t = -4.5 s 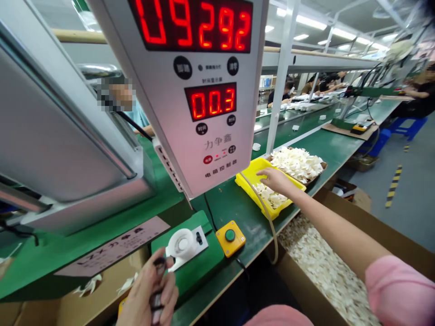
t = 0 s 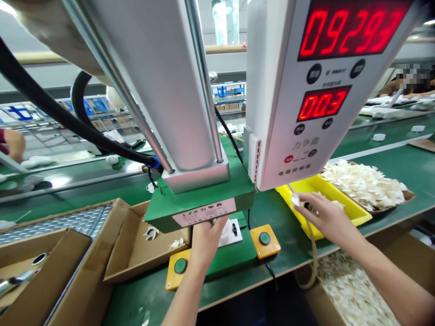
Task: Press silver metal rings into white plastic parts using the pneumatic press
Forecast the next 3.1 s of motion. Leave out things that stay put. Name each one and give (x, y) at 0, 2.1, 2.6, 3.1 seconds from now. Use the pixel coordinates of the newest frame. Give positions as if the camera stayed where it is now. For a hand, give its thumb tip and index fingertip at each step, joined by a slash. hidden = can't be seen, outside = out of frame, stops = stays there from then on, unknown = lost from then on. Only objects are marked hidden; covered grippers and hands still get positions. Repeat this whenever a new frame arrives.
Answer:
white plastic part: (296, 199) (224, 223) (224, 223) (262, 242)
right hand: (299, 208)/(297, 199) (266, 248)/(257, 236) (275, 250)/(263, 239) (254, 246)/(246, 230)

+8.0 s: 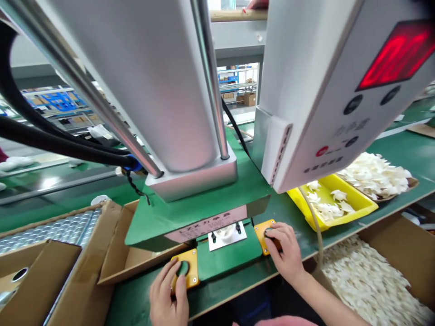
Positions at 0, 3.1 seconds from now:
right hand: (270, 241)/(269, 236) (270, 221)/(267, 216)

